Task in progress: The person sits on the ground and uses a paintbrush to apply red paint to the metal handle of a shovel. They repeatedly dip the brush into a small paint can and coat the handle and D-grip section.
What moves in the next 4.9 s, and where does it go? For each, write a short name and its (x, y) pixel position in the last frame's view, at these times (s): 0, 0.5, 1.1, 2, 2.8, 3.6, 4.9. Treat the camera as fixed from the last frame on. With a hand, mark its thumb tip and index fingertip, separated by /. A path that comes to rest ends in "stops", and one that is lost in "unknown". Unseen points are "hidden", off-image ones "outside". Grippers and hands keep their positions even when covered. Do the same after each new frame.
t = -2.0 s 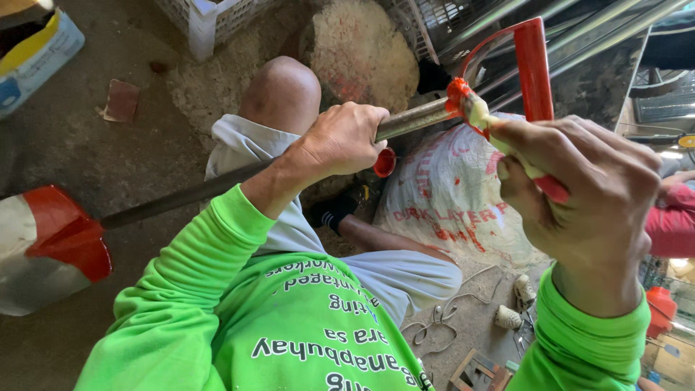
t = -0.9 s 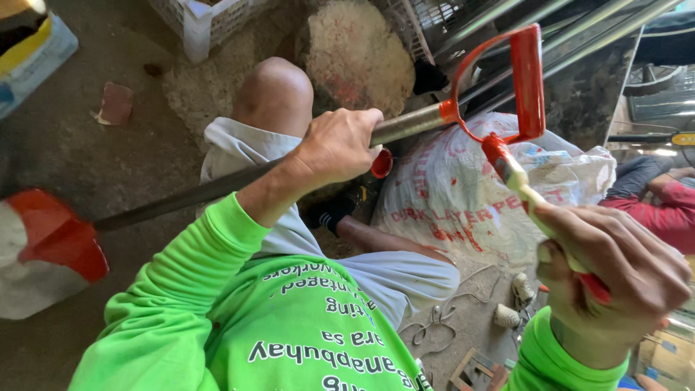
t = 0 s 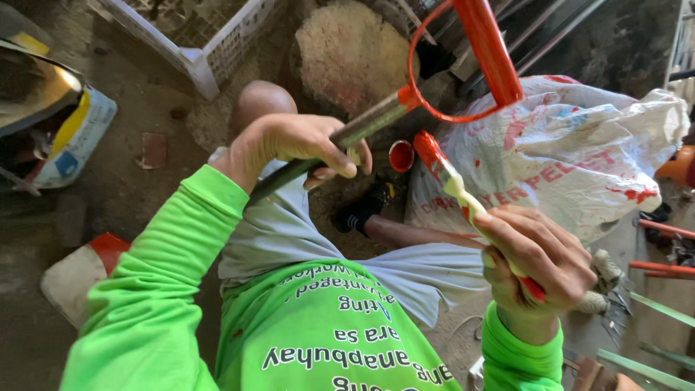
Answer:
metal shovel with red D-grip: (277, 179) (265, 198) (261, 175) stops
paintbrush with cream and red handle: (467, 203) (530, 248) (441, 131) (415, 105) (417, 115) (423, 112) (395, 97)
left hand: (349, 174)/(364, 171) (349, 163)/(347, 150) (329, 122)/(323, 114) (318, 118)/(316, 112) stops
right hand: (486, 238)/(490, 216) (560, 320)/(576, 272) (458, 168)/(461, 146) (428, 133)/(424, 114) (442, 148)/(430, 130) (441, 137)/(430, 120) (410, 128)/(399, 107)

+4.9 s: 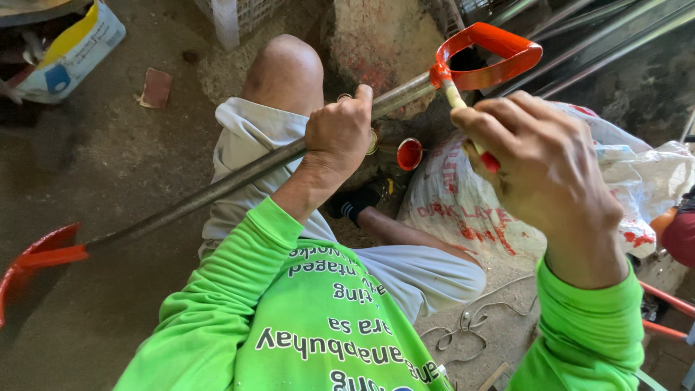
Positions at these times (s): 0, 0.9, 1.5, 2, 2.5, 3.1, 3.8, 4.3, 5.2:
paintbrush with cream and red handle: (459, 106) (477, 133) (486, 41) (538, 34) (489, 102) (477, 101) (484, 104) (491, 130) (491, 127)
right hand: (466, 142)/(462, 119) (477, 166)/(476, 145) (521, 31)/(502, 31) (544, 38)/(543, 39) (513, 112)/(510, 102) (493, 117)/(492, 111) (500, 125)/(499, 110) (503, 151)/(498, 133) (498, 152)/(495, 134)

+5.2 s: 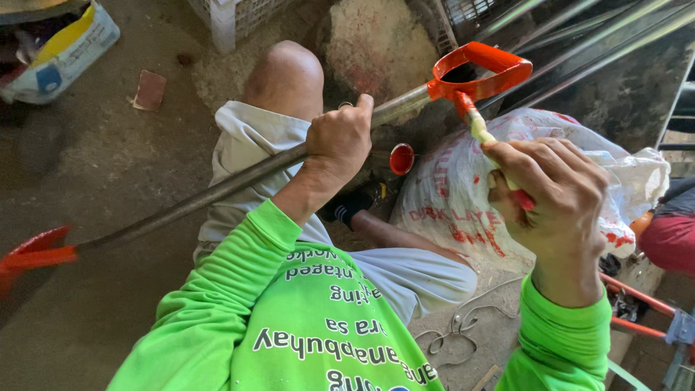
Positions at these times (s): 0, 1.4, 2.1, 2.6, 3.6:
metal shovel with red D-grip: (282, 160) (283, 160) (280, 164) (275, 170) (318, 160)
paintbrush with cream and red handle: (484, 138) (473, 147) (460, 157) (562, 197) (406, 197)
left hand: (359, 117)/(362, 111) (360, 120)/(363, 114) (360, 123)/(359, 118) (354, 135)/(357, 121) (357, 142)/(363, 123)
right hand: (490, 161)/(489, 145) (476, 176)/(476, 162) (467, 190)/(463, 171) (572, 219)/(573, 202) (412, 197)/(410, 194)

